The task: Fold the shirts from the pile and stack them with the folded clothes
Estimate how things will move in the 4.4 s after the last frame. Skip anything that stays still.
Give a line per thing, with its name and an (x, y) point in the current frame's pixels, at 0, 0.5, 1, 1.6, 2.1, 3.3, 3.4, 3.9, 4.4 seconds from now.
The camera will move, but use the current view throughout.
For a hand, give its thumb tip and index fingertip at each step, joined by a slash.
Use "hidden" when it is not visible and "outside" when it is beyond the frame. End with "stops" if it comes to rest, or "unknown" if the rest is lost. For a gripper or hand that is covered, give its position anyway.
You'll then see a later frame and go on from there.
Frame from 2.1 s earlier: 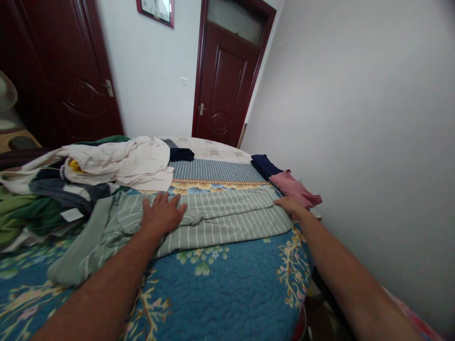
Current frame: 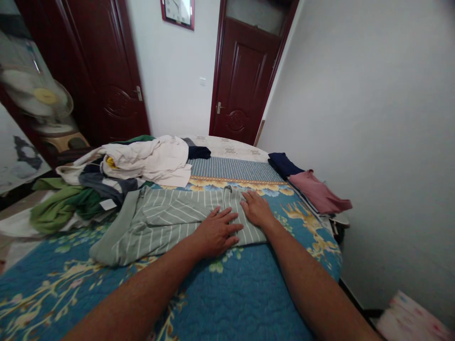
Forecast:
green striped polo shirt: (186, 222) (186, 222) (200, 213) (196, 218) (196, 218) (198, 220) stops
left hand: (239, 242)/(244, 230) (234, 236)/(237, 234) (220, 202)/(222, 197) (225, 206)/(225, 197) (232, 211)/(234, 204) (242, 222)/(236, 205) (239, 226)/(235, 209) (239, 226)/(239, 212) (240, 218)/(234, 208)
right hand: (242, 203)/(242, 194) (243, 191)/(246, 187) (258, 191)/(251, 187) (229, 214)/(233, 208) (241, 201)/(242, 206) (234, 202)/(230, 195) (236, 200)/(236, 192) (252, 197)/(249, 192) (251, 206)/(253, 197)

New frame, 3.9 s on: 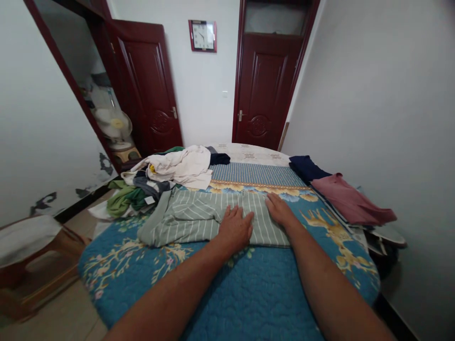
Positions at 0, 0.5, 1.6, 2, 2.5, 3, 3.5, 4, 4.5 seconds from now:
green striped polo shirt: (210, 218) (213, 217) (213, 216) (211, 218) (213, 218) (189, 218) (192, 220) (193, 217) (203, 214)
left hand: (253, 227)/(253, 213) (254, 219)/(249, 209) (258, 233)/(254, 214) (248, 222)/(249, 222) (214, 210)/(217, 207) (198, 193)/(210, 202) (203, 208)/(198, 192) (203, 214)/(209, 202) (209, 214)/(214, 202)
right hand: (268, 200)/(266, 195) (267, 209)/(270, 200) (265, 208)/(273, 199) (269, 209)/(271, 212) (261, 199)/(261, 198) (206, 199)/(210, 198) (221, 209)/(222, 199) (232, 201)/(233, 212) (231, 203)/(233, 199)

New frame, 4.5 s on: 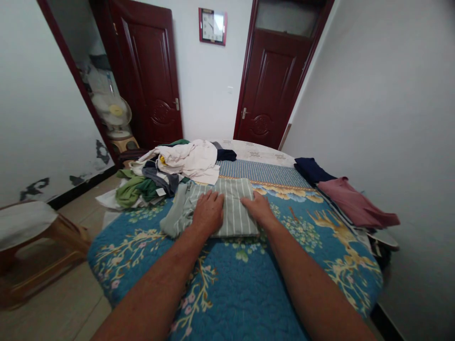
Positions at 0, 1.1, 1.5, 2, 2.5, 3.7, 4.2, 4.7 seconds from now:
green striped polo shirt: (215, 208) (251, 211) (250, 213) (249, 212) (255, 210) (252, 213) (254, 213) (258, 211)
right hand: (242, 199)/(242, 196) (276, 199)/(274, 188) (253, 200)/(256, 193) (251, 201)/(255, 192) (255, 222)/(255, 207) (274, 198)/(277, 197) (291, 214)/(297, 208) (284, 197)/(286, 196)

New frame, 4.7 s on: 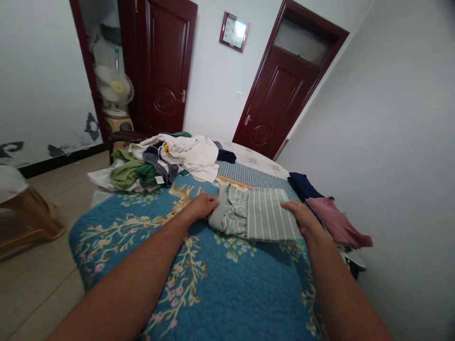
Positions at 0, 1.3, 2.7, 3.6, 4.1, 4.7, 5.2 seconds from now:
green striped polo shirt: (253, 215) (233, 207) (232, 208) (239, 223) (239, 221) (233, 222) (235, 223)
left hand: (220, 203)/(216, 211) (226, 204)/(223, 207) (227, 204)/(225, 193) (226, 196)/(219, 187) (223, 196)/(221, 201) (227, 193)/(219, 202) (217, 192)/(215, 196)
right hand: (280, 205)/(281, 205) (251, 203)/(246, 197) (255, 204)/(252, 202) (256, 219)/(246, 207) (260, 213)/(257, 203) (258, 215)/(253, 201) (267, 208)/(264, 206)

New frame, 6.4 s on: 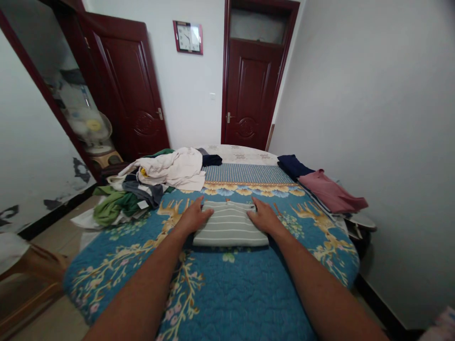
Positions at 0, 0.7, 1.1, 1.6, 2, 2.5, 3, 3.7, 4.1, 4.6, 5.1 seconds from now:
green striped polo shirt: (230, 224) (229, 184) (228, 209) (227, 209) (227, 208) (228, 209) (229, 207) (223, 210) (224, 210) (227, 209) (230, 209)
left hand: (211, 209)/(205, 197) (202, 207)/(208, 199) (200, 213)/(206, 206) (207, 208)/(203, 214) (199, 205)/(199, 205) (209, 197)/(205, 193) (206, 195)/(207, 194) (212, 191)/(210, 184) (212, 191)/(213, 191) stops
right hand: (249, 212)/(250, 198) (258, 204)/(253, 199) (255, 214)/(248, 203) (249, 205)/(251, 201) (253, 204)/(253, 202) (252, 206)/(252, 206) (258, 200)/(254, 197) (226, 192)/(224, 196) (224, 201)/(219, 196) (220, 202)/(217, 202) (219, 204)/(215, 205)

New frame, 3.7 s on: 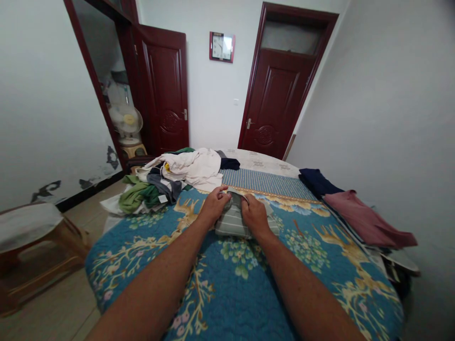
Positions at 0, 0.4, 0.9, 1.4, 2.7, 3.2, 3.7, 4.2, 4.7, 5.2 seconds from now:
right hand: (244, 199)/(241, 202) (241, 207)/(237, 202) (238, 208)/(235, 208) (237, 210)/(232, 210) (261, 201)/(256, 202) (263, 206)/(256, 201) (270, 208)/(260, 199) (272, 214)/(261, 203) (275, 213)/(264, 198) (268, 205)/(266, 199)

